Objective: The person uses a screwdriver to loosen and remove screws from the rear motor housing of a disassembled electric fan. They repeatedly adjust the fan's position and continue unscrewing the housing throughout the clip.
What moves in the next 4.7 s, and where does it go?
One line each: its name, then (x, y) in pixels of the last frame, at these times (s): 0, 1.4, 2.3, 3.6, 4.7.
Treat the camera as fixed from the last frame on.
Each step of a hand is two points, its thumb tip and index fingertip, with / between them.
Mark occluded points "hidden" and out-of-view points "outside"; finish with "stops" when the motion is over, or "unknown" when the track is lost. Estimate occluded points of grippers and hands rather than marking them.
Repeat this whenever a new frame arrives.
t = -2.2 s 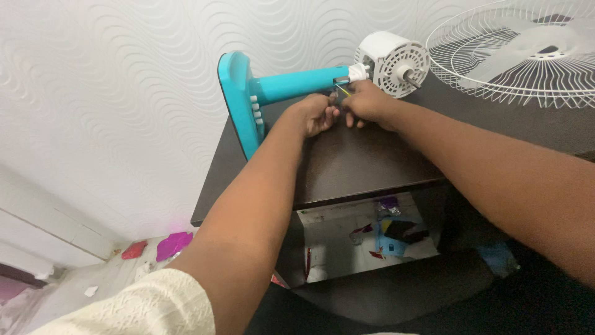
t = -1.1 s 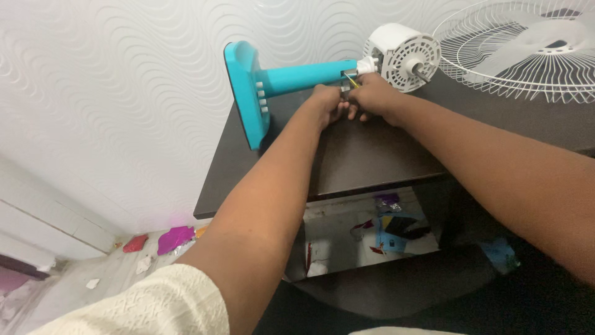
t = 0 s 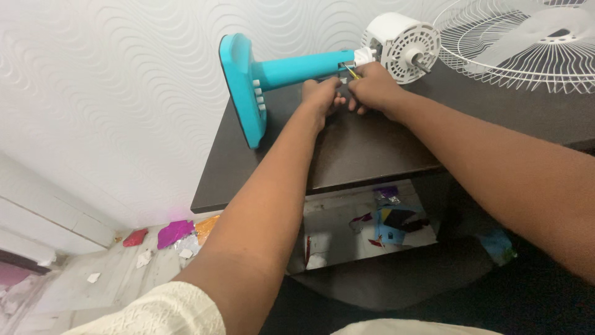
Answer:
yellow-handled screwdriver: (354, 74) (352, 78) (475, 36) (437, 88) (530, 14)
small white screw knob: (343, 81) hidden (399, 95) (424, 100) (528, 68)
left hand: (338, 80)/(338, 88) (345, 85)/(344, 94) (404, 103)/(402, 91) (400, 117)/(398, 109) (396, 107)/(393, 97)
right hand: (350, 87)/(344, 89) (349, 89)/(344, 94) (445, 63)/(450, 61) (427, 103)/(432, 91) (520, 38)/(527, 30)

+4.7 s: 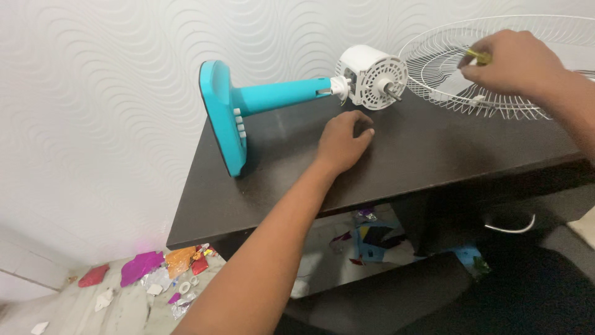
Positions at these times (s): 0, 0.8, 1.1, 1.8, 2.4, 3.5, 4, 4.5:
yellow-handled screwdriver: (474, 55) (406, 97) (405, 95) (400, 92) (394, 97) stops
teal fan stand with base: (244, 102) (244, 102) (253, 102) (252, 95) (249, 91) (249, 93) (248, 94) (256, 92)
left hand: (372, 131)/(368, 121) (300, 91)/(300, 99) (306, 83)/(310, 90) (302, 78)/(310, 84) (298, 76)/(309, 86) (313, 87)/(316, 90) (328, 95)/(329, 101) (320, 98)/(314, 79)
right hand: (468, 74)/(473, 68) (398, 100)/(399, 97) (395, 101)/(397, 108) (396, 103)/(389, 116) (387, 100)/(384, 119) (381, 95)/(383, 115) (377, 99)/(391, 104) (380, 99)/(394, 106)

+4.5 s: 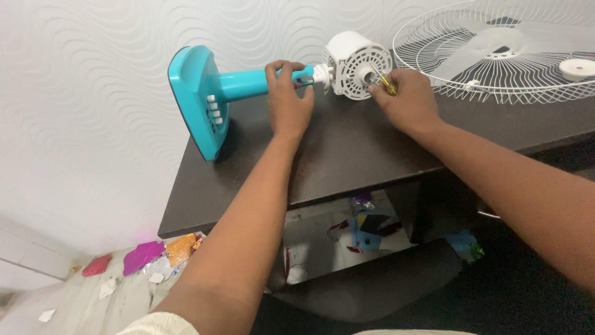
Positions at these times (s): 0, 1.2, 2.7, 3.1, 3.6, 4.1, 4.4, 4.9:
yellow-handled screwdriver: (386, 83) (389, 83) (379, 81) (378, 84) (380, 81) (389, 76) (397, 72) (391, 69)
left hand: (309, 90)/(302, 69) (320, 98)/(315, 90) (217, 111)/(185, 96) (217, 112)/(184, 98) (218, 112)/(178, 91) (293, 95)/(290, 59) (318, 86)/(303, 51) (311, 89)/(296, 65)
right hand: (371, 89)/(386, 97) (369, 92)/(383, 98) (369, 90)/(373, 85) (370, 93)/(380, 88) (370, 89)/(380, 83) (369, 83)/(380, 87) (380, 79)/(385, 94) (378, 74)/(381, 94)

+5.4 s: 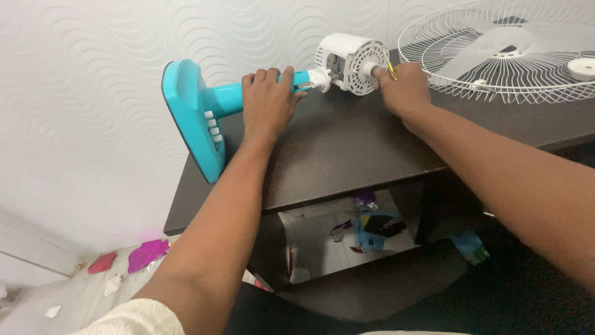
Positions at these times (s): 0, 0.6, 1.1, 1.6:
teal fan stand with base: (214, 105) (198, 106) (213, 104) (214, 103)
left hand: (305, 95)/(290, 69) (286, 100)/(274, 75) (297, 105)/(287, 79) (299, 106)/(288, 80)

